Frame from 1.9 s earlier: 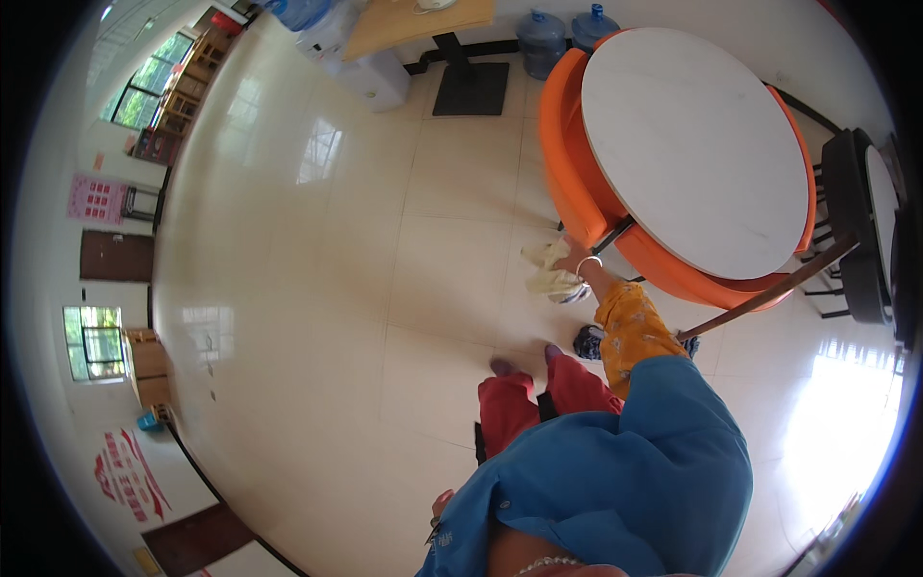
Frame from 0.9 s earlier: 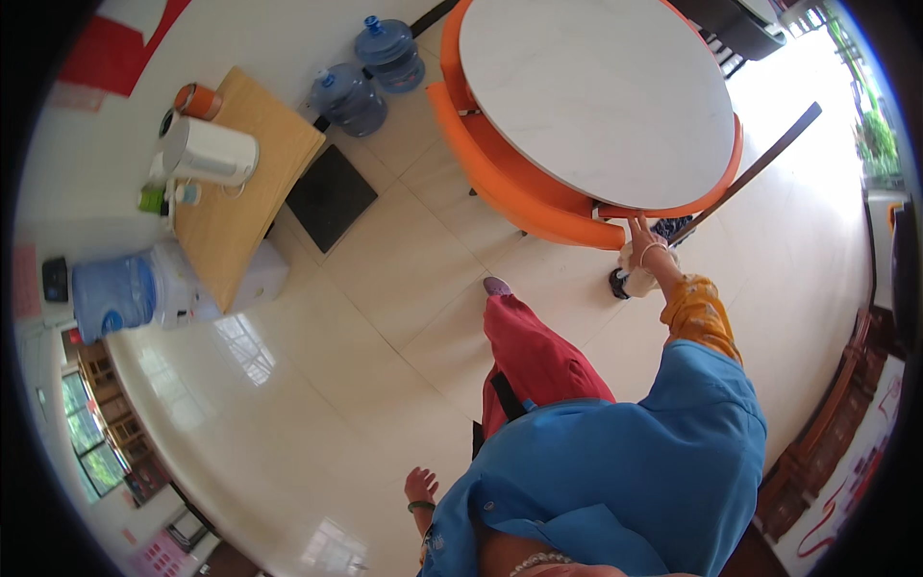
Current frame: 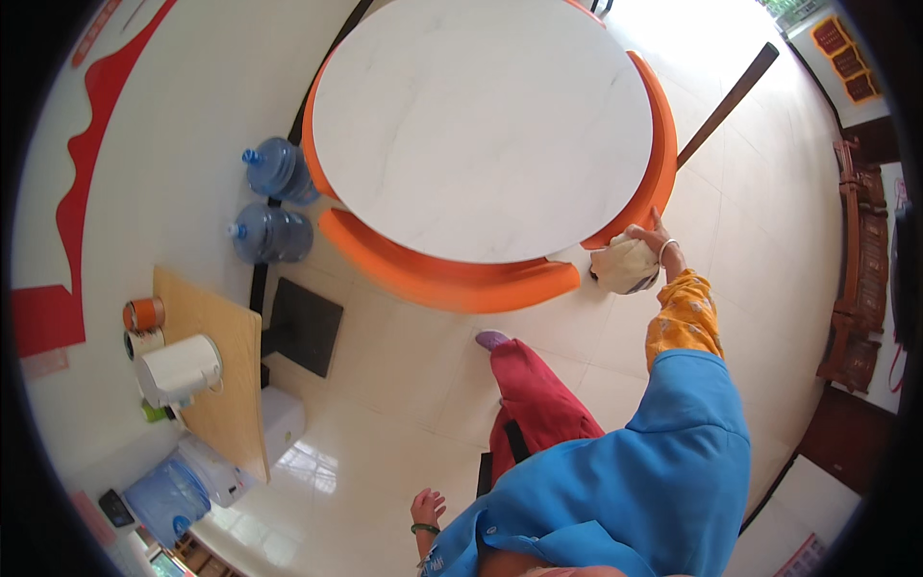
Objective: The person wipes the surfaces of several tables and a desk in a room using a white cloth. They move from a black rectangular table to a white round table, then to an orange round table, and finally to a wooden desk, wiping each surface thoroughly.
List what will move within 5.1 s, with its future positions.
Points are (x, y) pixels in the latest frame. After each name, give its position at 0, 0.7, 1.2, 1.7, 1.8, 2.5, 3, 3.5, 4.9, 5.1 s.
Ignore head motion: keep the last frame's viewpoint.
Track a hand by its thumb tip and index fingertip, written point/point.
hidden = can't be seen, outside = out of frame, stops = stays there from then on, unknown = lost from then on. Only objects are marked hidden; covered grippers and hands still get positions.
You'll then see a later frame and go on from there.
white cloth: (625, 264) (620, 280) (604, 314) (371, 388) (284, 430) (238, 438) (259, 455) (250, 432) outside outside
left hand: (431, 494)/(430, 489) (402, 449)/(404, 445) (416, 460)/(417, 456) (452, 518)/(454, 512) (419, 516)/(419, 510) (290, 470)/(284, 462) (293, 468)/(289, 458) (403, 547)/(407, 547) outside outside
right hand: (627, 232)/(652, 210) (616, 261)/(624, 236) (606, 293)/(610, 280) (378, 386)/(365, 372) (288, 420)/(274, 407) (258, 450)/(236, 447) (278, 467)/(265, 471) (265, 447)/(262, 444) (220, 575)/(222, 574) outside

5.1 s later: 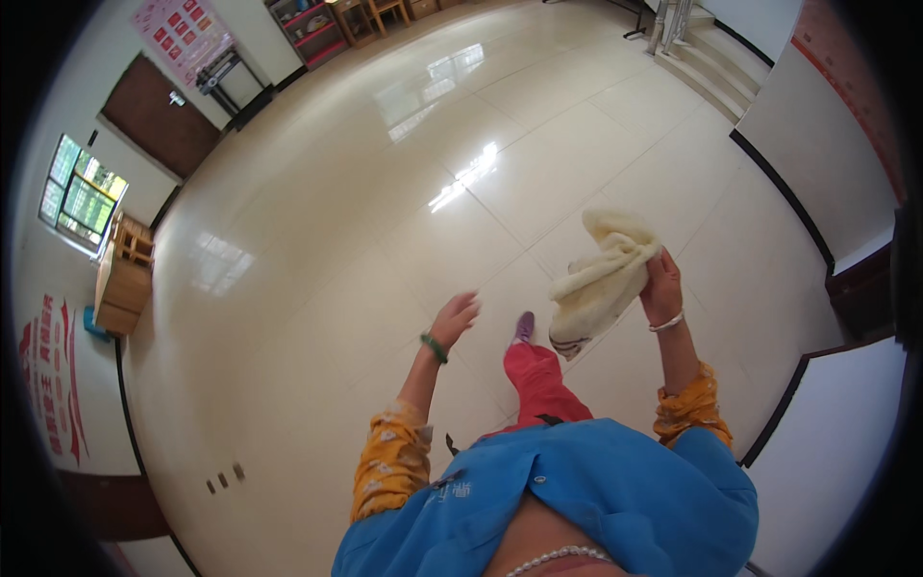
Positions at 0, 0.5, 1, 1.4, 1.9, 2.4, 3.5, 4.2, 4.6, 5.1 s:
white cloth: (601, 281) (437, 122) (409, 32) (432, 4) outside outside outside outside outside outside
left hand: (477, 306)/(475, 293) (424, 144)/(425, 145) (409, 20)/(421, 28) outside (372, 3)/(377, 5) outside outside outside stops
right hand: (647, 251)/(638, 244) (453, 93)/(452, 91) (495, 69)/(495, 72) (456, 13)/(451, 18) outside outside outside outside outside outside

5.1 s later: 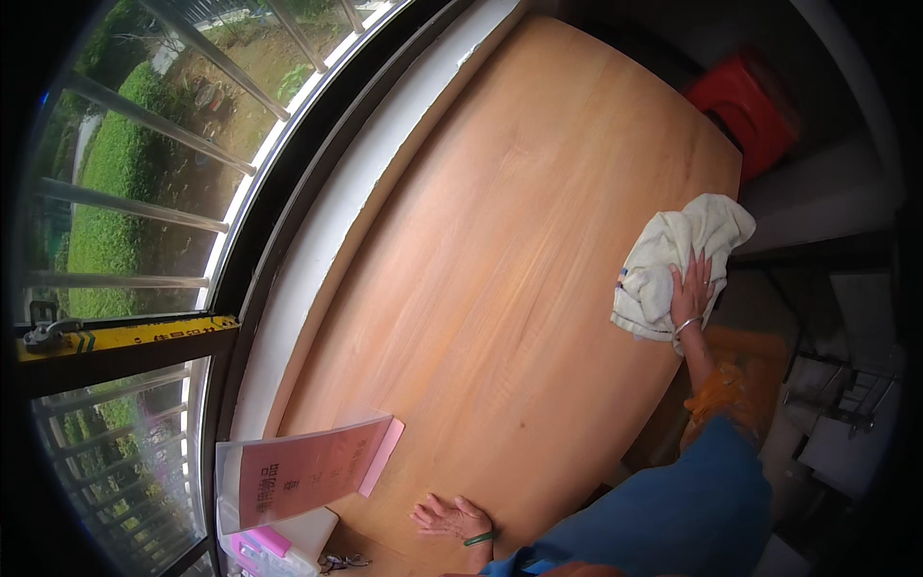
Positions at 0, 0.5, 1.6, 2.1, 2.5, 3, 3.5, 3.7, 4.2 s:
white cloth: (678, 267) (518, 299) outside outside outside outside outside outside outside
left hand: (459, 497)/(429, 498) (465, 510)/(439, 503) outside outside outside outside outside outside outside
right hand: (672, 269)/(691, 250) (522, 303)/(507, 272) outside outside outside outside outside outside outside

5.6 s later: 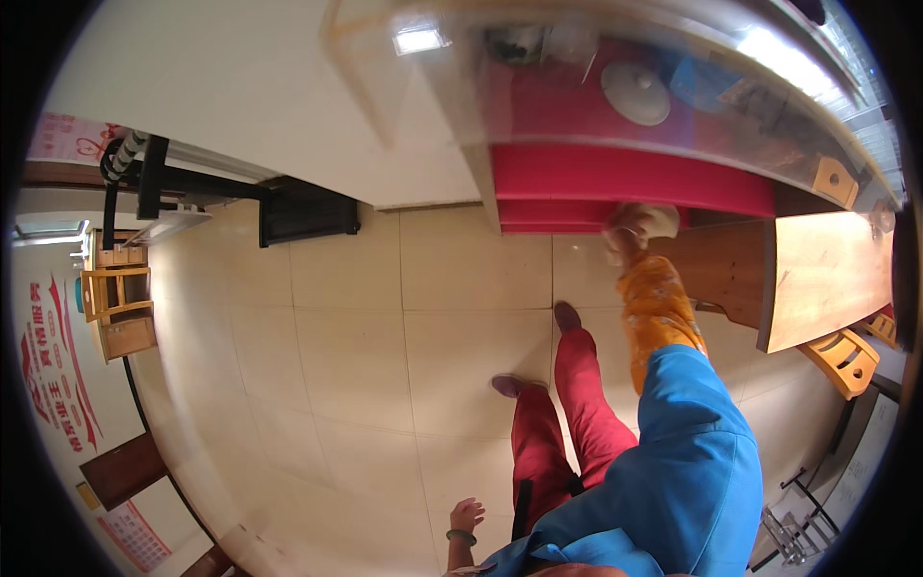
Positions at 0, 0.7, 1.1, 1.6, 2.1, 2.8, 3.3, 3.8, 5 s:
white cloth: (645, 226) (479, 392) (159, 284) (164, 194) (88, 219) (77, 218) (105, 255) (99, 266) (98, 324)
left hand: (469, 503)/(473, 498) (452, 505)/(456, 497) (365, 457)/(368, 449) (320, 466)/(324, 462) (197, 398)/(199, 396) (177, 381)/(181, 379) (157, 376)/(160, 374) (132, 358)/(134, 357) (108, 357)/(106, 359)
right hand: (625, 205)/(639, 195) (489, 359)/(469, 341) (152, 262)/(139, 231) (168, 175)/(156, 175) (95, 219)/(84, 216) (70, 207)/(74, 192) (98, 244)/(102, 239) (93, 258)/(95, 256) (99, 332)/(98, 332)

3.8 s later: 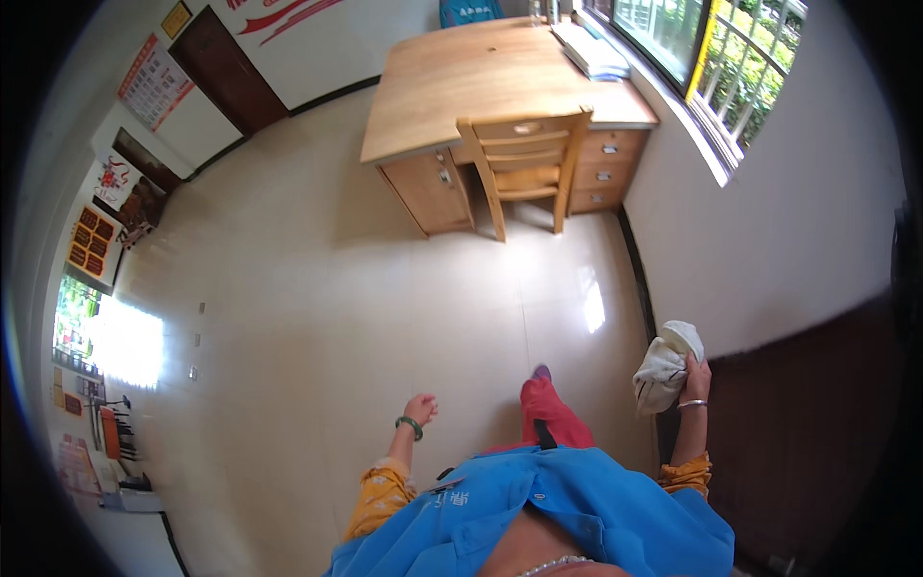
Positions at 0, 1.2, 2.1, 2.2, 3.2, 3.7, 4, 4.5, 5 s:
white cloth: (665, 366) (456, 122) (468, 110) (450, 110) (451, 116) (406, 60) (411, 93) (468, 103) (480, 34)
left hand: (433, 405)/(434, 401) (387, 148)/(381, 139) (388, 151)/(386, 141) (381, 150)/(380, 140) (333, 134)/(333, 133) (379, 64)/(380, 62) (396, 50)/(396, 47) (402, 56)/(403, 56) (396, 58)/(397, 59)
right hand: (690, 351)/(688, 342) (441, 135)/(438, 122) (449, 116)/(459, 106) (432, 119)/(441, 108) (452, 109)/(468, 109) (395, 63)/(405, 56) (405, 96)/(416, 92) (488, 92)/(490, 101) (471, 34)/(481, 30)

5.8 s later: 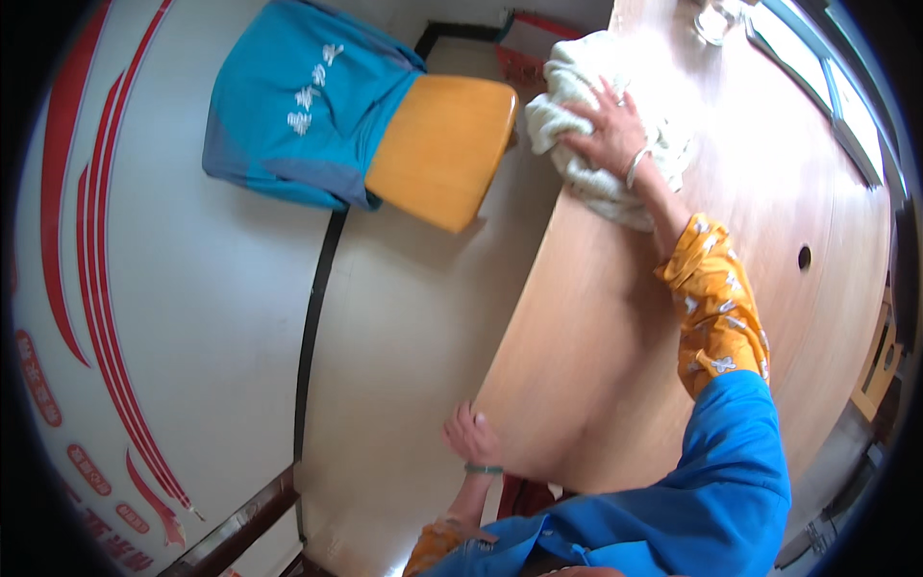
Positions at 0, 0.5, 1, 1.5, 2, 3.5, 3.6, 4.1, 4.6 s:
white cloth: (603, 130) (533, 434) (657, 465) (471, 559) (431, 561) outside outside outside outside
left hand: (478, 422)/(462, 412) (420, 406)/(403, 389) (413, 436)/(406, 419) (495, 450)/(494, 449) (553, 504)/(549, 506) outside outside outside outside
right hand: (560, 141)/(561, 108) (524, 463)/(513, 450) (639, 486)/(653, 479) (467, 558)/(470, 555) (427, 563)/(423, 559) outside outside outside outside

